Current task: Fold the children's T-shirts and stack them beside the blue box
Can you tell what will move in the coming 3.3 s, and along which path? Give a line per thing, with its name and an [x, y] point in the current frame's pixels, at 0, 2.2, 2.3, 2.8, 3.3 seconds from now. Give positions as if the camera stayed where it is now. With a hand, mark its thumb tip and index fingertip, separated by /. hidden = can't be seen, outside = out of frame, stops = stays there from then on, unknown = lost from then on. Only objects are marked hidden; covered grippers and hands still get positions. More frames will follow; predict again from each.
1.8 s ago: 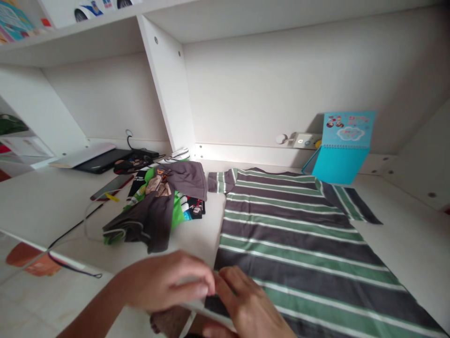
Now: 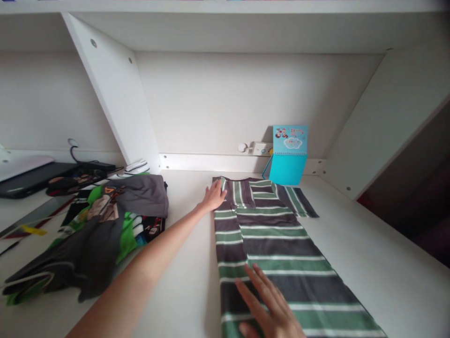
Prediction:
green and gray striped T-shirt: [271, 239] [251, 240] [244, 241] [235, 246] [236, 244]
left hand: [225, 189]/[222, 180] [215, 198]/[220, 189] [214, 195]/[217, 187] stops
right hand: [240, 328]/[236, 288] [275, 182]/[275, 181] [244, 179]/[240, 175] [278, 271]/[277, 246] unknown

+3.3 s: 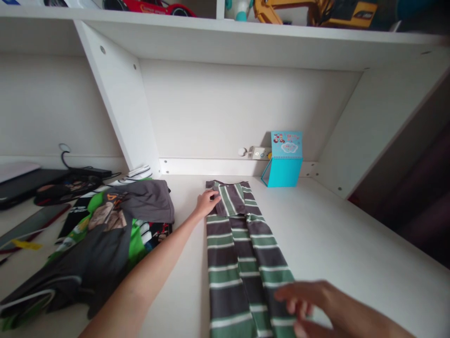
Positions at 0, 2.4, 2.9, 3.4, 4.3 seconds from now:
green and gray striped T-shirt: [243, 246] [240, 255] [240, 257] [232, 221] [228, 225]
left hand: [220, 196]/[220, 192] outside [221, 295]/[231, 286] [209, 194]/[209, 195] [195, 192]/[202, 185]

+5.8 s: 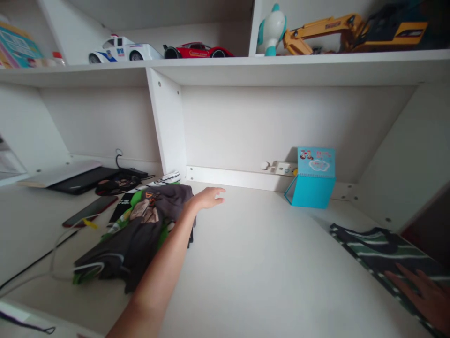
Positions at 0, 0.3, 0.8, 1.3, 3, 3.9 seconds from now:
dark gray printed T-shirt: [137, 230] [147, 227] [194, 235] [277, 269] [302, 298] [250, 261]
left hand: [223, 200]/[225, 193] [185, 208]/[184, 199] [237, 191]/[243, 183] [221, 268]/[237, 249] unknown

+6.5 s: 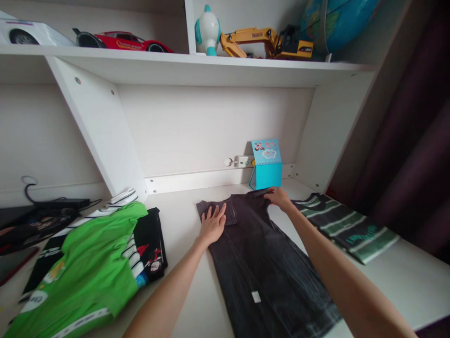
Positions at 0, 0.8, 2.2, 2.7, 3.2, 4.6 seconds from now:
dark gray printed T-shirt: [264, 258] [258, 269] [247, 272] [242, 248] [240, 251] [248, 263]
left hand: [225, 216]/[225, 205] [218, 210]/[219, 203] outside [220, 222]/[218, 221] unknown
right hand: [262, 189]/[264, 187] [321, 283]/[314, 283] unknown

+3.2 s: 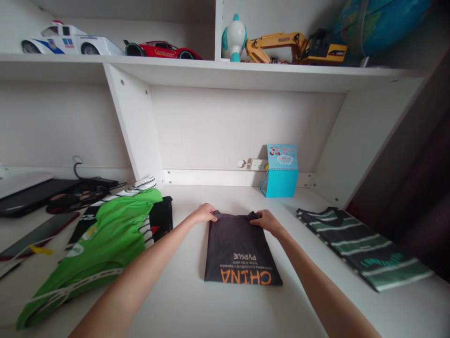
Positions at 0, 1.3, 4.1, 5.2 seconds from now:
dark gray printed T-shirt: [240, 249] [246, 259] [359, 242] [367, 249]
bright green T-shirt: [105, 246] [105, 246] [267, 269] [245, 262]
right hand: [251, 216]/[255, 218] [250, 254]/[254, 231] [333, 234]/[331, 224] [282, 252]/[276, 248]

